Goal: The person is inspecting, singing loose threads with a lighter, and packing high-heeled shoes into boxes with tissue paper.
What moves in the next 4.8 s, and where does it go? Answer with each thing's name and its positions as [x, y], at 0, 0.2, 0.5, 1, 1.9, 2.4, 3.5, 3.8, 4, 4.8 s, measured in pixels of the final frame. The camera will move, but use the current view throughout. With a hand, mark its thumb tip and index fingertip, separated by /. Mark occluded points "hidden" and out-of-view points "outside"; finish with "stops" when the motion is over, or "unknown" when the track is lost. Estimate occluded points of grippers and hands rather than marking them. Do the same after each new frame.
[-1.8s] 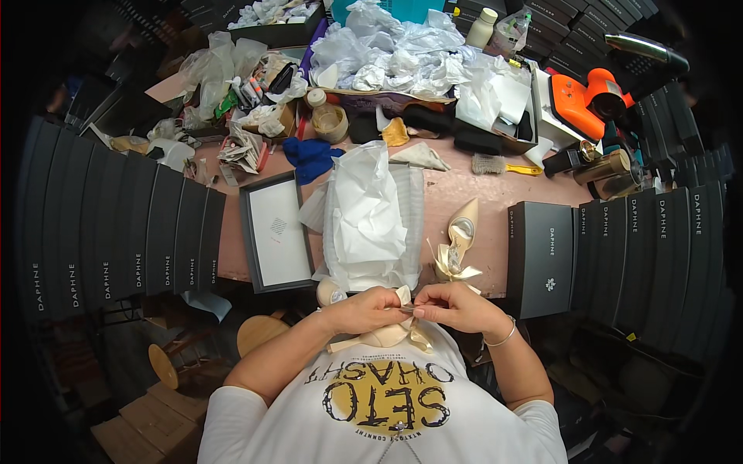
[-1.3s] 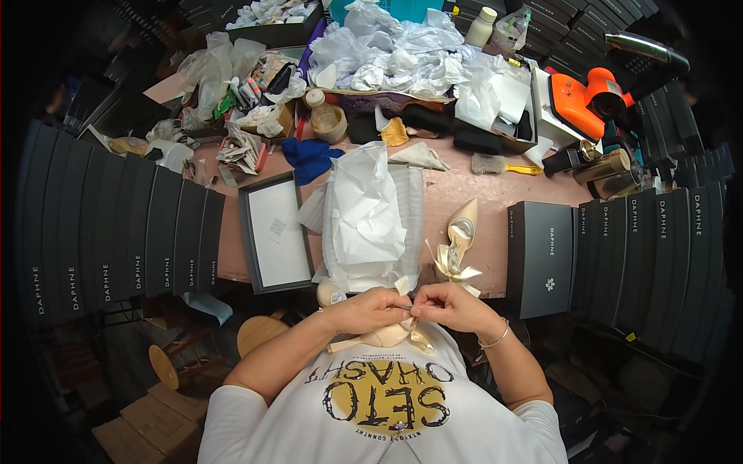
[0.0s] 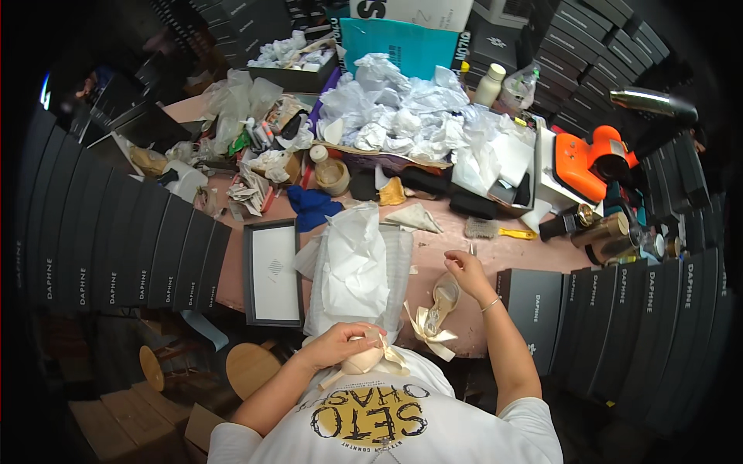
cream high-heeled shoe with ribbon bow: [363, 356] [364, 360] [363, 364] [311, 370] [285, 353] [305, 343] [300, 335] [291, 333] [289, 332] [285, 330]
blue cloth: [311, 206] [311, 206] [311, 206] [311, 206] [301, 208] [303, 223] [296, 208] [301, 220] stops
yellow rubber scrap: [391, 190] [391, 190] [391, 190] [391, 190] [391, 190] [398, 185] [411, 210] stops
left hand: [375, 344]/[382, 347] [375, 345]/[383, 343] [373, 348]/[383, 343] [313, 357]/[325, 354] [288, 339]/[300, 343] [308, 328]/[319, 329] [306, 320]/[319, 321] [296, 317]/[309, 318] [291, 317]/[305, 316] [288, 313]/[302, 312]
right hand: [448, 262]/[447, 254] [419, 241]/[418, 232] [357, 208]/[354, 202] [252, 184]/[253, 181] [305, 224]/[309, 211] [385, 200]/[386, 181] [272, 228]/[272, 216] [247, 217]/[232, 195] [252, 192]/[247, 181] [256, 198]/[261, 184]

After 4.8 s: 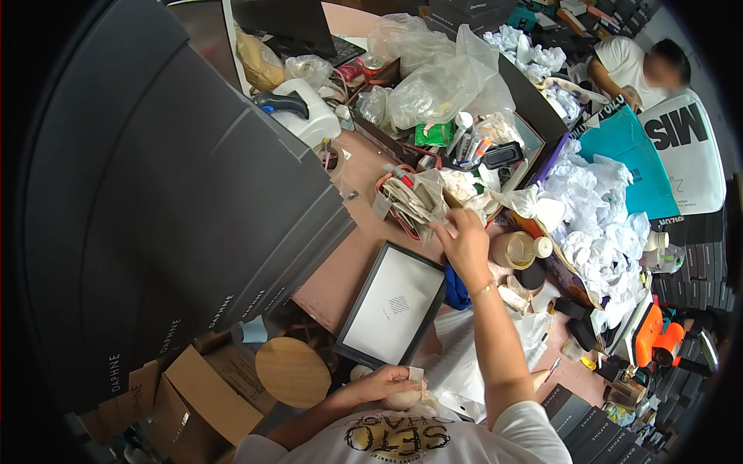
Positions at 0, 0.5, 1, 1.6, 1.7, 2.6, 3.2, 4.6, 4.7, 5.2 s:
cream high-heeled shoe with ribbon bow: [403, 397] [397, 396] [401, 392] [400, 392] [401, 395] [423, 409] [407, 405] [426, 434] [418, 437] outside
red lighter: hidden hidden hidden hidden hidden hidden hidden [623, 338] [626, 334] [323, 456]
translucent white wrapping sheet: [614, 308] [614, 308] [614, 308] [614, 308] [614, 308] [605, 295] [602, 314] [602, 314] [602, 314] hidden
dark smartphone: hidden hidden hidden [606, 336] [606, 336] [606, 336] [622, 338] hidden hidden hidden
left hand: [416, 384]/[425, 382] [409, 385]/[417, 385] [411, 380]/[418, 381] [410, 379]/[414, 380] [409, 382]/[412, 385] [429, 392]/[426, 393] [414, 384]/[411, 387] [437, 427]/[441, 415] [429, 432]/[433, 422] outside
right hand: [429, 229]/[444, 215] [402, 242]/[419, 230] [406, 249]/[424, 231] [434, 268]/[448, 248] [481, 289]/[493, 271] [609, 316]/[610, 319] [625, 341]/[626, 337] [629, 330]/[624, 331] [627, 331]/[618, 330] [321, 461]/[326, 454]

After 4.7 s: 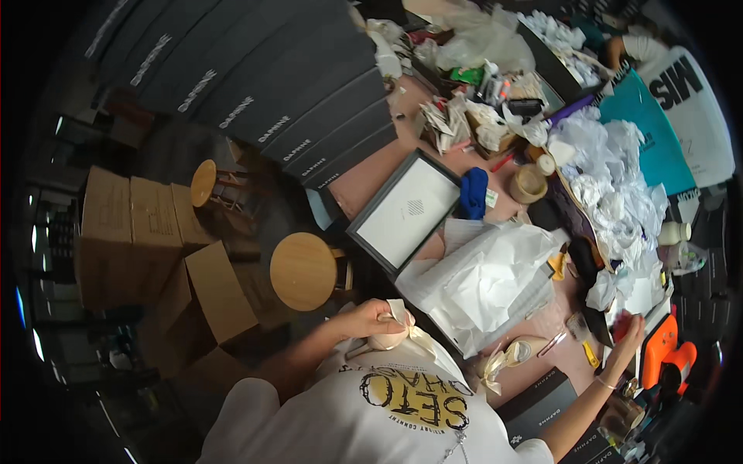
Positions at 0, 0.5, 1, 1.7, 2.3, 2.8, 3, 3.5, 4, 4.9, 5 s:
cream high-heeled shoe with ribbon bow: [389, 334] [285, 369] [255, 420] [216, 427] [178, 411] [165, 408] [158, 408] [152, 409] [150, 411] [144, 412] [143, 412]
red lighter: [636, 320] [289, 330] [231, 383] [224, 361] [199, 356] [158, 393] [154, 393] [150, 387] [145, 401] stops
left hand: [403, 329]/[411, 325] [275, 355]/[286, 355] [244, 411]/[251, 407] [210, 424]/[213, 420] [174, 407]/[175, 406] [160, 402]/[162, 402] [154, 402]/[156, 402] [148, 404]/[151, 404] [147, 407]/[148, 407] [142, 408]/[143, 408] [141, 407]/[142, 408]
right hand: [638, 316]/[628, 314] [285, 333]/[293, 332] [232, 386]/[237, 387] [225, 366]/[228, 365] [200, 358]/[201, 358] [157, 394]/[160, 396] [153, 393]/[156, 395] [147, 385]/[151, 387] [143, 402]/[146, 400] stops

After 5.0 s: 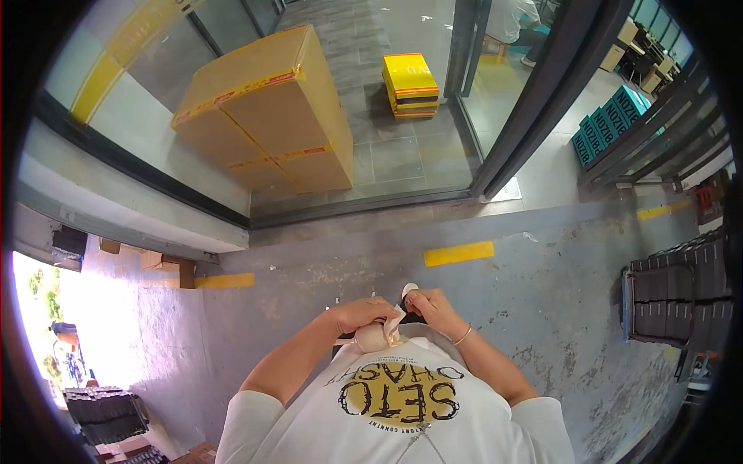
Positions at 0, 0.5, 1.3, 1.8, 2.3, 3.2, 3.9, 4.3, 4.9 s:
cream high-heeled shoe with ribbon bow: [371, 338] [376, 274] [377, 260] [376, 261] [373, 264] [368, 263] [360, 277] [341, 342] outside
red lighter: [407, 303] [417, 254] [417, 249] [415, 247] [418, 254] [410, 252] [426, 243] [355, 312] outside
left hand: [399, 314]/[395, 329] [408, 254]/[399, 269] [412, 245]/[401, 259] [410, 246]/[401, 262] [405, 249]/[397, 264] [400, 245]/[393, 264] [365, 274]/[370, 266] [335, 358]/[335, 362] outside
right hand: [412, 293]/[413, 310] [421, 242]/[421, 263] [420, 237]/[418, 257] [419, 235]/[418, 255] [423, 246]/[416, 265] [414, 240]/[409, 260] [424, 236]/[423, 246] [356, 324]/[343, 322] outside

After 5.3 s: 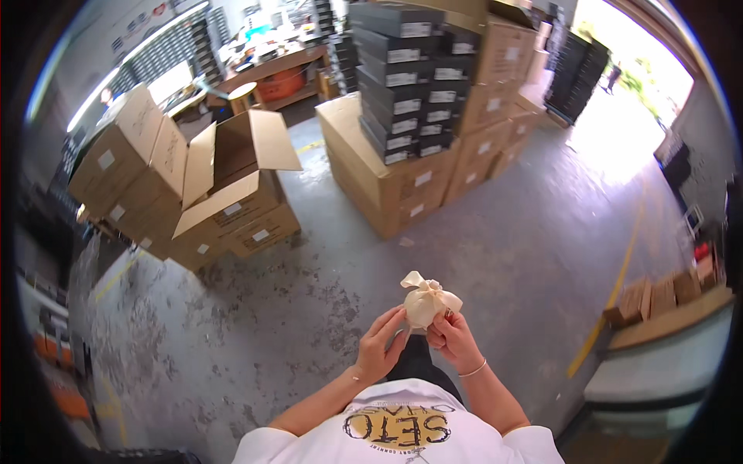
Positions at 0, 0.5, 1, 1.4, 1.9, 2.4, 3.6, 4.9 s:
cream high-heeled shoe with ribbon bow: [424, 305] [322, 228] [279, 148] [295, 118] [304, 111] [286, 82] [275, 63] [277, 54]
red lighter: [448, 316] [374, 206] [330, 143] [328, 110] [321, 93] [293, 73] [283, 60] [285, 49]
left hand: [403, 331]/[406, 312] [295, 227]/[316, 233] [273, 146]/[286, 142] [290, 116]/[303, 113] [299, 111]/[305, 109] [278, 87]/[288, 87] [266, 64]/[272, 63] [279, 51]/[281, 55]
right hand: [440, 314]/[433, 318] [326, 233]/[321, 229] [321, 150]/[321, 148] [322, 113]/[321, 113] [314, 95]/[315, 95] [288, 75]/[288, 78] [279, 62]/[279, 62] [283, 50]/[283, 51]

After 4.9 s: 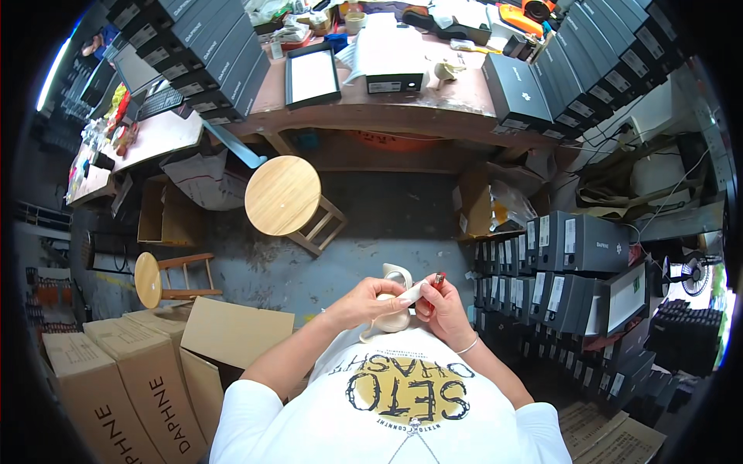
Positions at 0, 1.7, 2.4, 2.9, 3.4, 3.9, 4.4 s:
cream high-heeled shoe with ribbon bow: [392, 309] [423, 76] [438, 28] [430, 27] [426, 33] [428, 32] [410, 48]
left hand: [407, 302]/[409, 297] [407, 30]/[409, 37] [427, 37]/[424, 40] [408, 6]/[426, 24] [411, 37]/[413, 42] [396, 29]/[397, 33] [419, 37]/[419, 47]
right hand: [426, 284]/[425, 288] [447, 67]/[411, 73] [460, 29]/[435, 26] [453, 23]/[434, 27] [442, 30]/[428, 33] [442, 29]/[426, 33] [422, 56]/[401, 53]

